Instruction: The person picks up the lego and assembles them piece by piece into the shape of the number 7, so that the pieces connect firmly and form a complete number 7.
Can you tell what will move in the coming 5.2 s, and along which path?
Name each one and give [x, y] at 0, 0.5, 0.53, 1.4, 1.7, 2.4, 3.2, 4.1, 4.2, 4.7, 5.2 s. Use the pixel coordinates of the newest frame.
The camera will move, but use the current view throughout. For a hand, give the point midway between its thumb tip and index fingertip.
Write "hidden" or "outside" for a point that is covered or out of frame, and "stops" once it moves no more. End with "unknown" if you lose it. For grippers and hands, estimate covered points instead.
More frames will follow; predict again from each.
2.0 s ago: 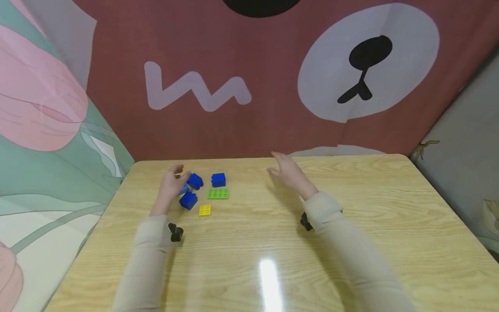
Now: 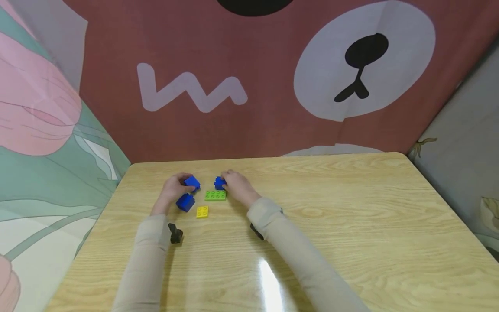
dark blue square brick: [220, 183] [232, 185] [233, 185] [261, 185] [268, 189] stops
dark blue square brick: [193, 184] [194, 185] [194, 185] [203, 178] [217, 179] [238, 178] [263, 176] [269, 178] stops
left hand: [194, 181] [197, 182] [197, 182] [207, 177] [218, 178] [239, 177] [264, 177] [270, 175] stops
right hand: [224, 183] [235, 185] [236, 185] [266, 185] [271, 189] [272, 190] [269, 175] [273, 177] stops

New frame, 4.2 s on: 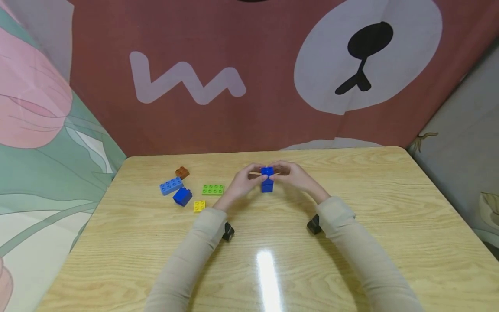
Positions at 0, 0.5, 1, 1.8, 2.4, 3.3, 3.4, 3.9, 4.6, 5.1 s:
dark blue square brick: [182, 197] [182, 197] [182, 197] [182, 197] [182, 197] [184, 197] [184, 197] [192, 191] [235, 177] [260, 167]
left hand: [269, 171] [269, 172] [269, 173] [253, 174] [194, 179] [186, 193] [186, 193] [192, 186] [232, 176] [257, 166]

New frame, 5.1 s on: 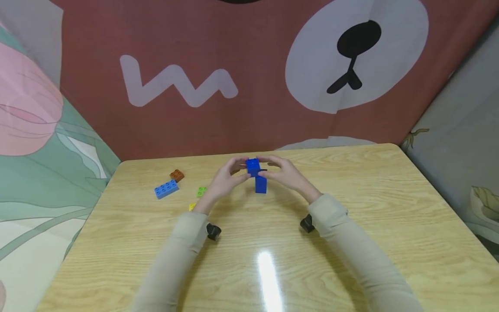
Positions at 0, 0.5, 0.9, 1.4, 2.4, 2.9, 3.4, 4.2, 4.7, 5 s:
left hand: [251, 166] [259, 160] [261, 161] [260, 162] [261, 165] [238, 169] [218, 178] [203, 189] [205, 192] [206, 192]

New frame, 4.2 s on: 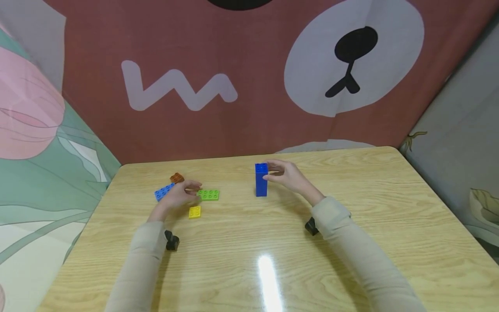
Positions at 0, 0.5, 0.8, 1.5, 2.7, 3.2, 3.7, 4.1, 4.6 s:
lime green flat plate: [208, 195] [208, 194] [209, 193] [222, 176] [253, 165] stops
left hand: [203, 191] [205, 195] [206, 195] [219, 178] [249, 164] [257, 170] [256, 170] stops

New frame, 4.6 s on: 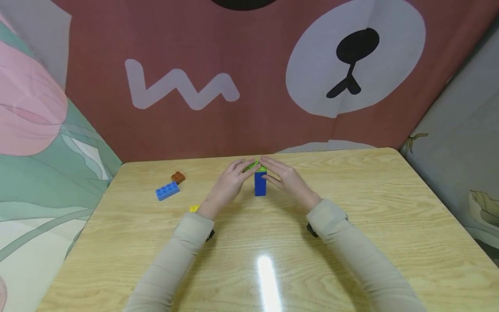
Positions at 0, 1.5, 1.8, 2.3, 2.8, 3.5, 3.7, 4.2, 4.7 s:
small yellow square plate: [194, 208] [194, 208] [196, 210] [201, 207] [223, 179] [234, 170] stops
left hand: [253, 171] [203, 200] [201, 212] [203, 208] [225, 181] [236, 170] [236, 170] [238, 169] [233, 167]
right hand: [264, 170] [261, 167] [261, 167] [261, 167] [261, 166] [248, 163] [245, 164] [241, 168] [240, 169]

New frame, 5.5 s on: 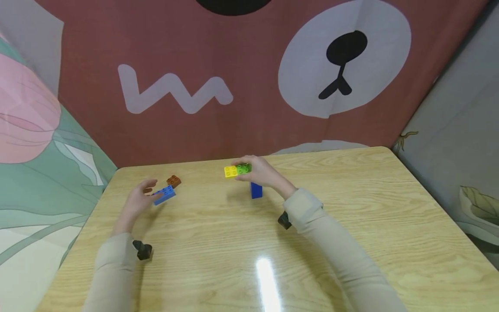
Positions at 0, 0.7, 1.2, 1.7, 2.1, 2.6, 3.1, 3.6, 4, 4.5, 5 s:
light blue long brick: [165, 195] [164, 194] [169, 189] [193, 168] [219, 167] [229, 168] [235, 167] [236, 167] [235, 168] stops
left hand: [162, 187] [161, 198] [167, 190] [190, 171] [217, 170] [226, 169] [233, 168] [233, 168] [232, 167] [231, 166] [235, 169]

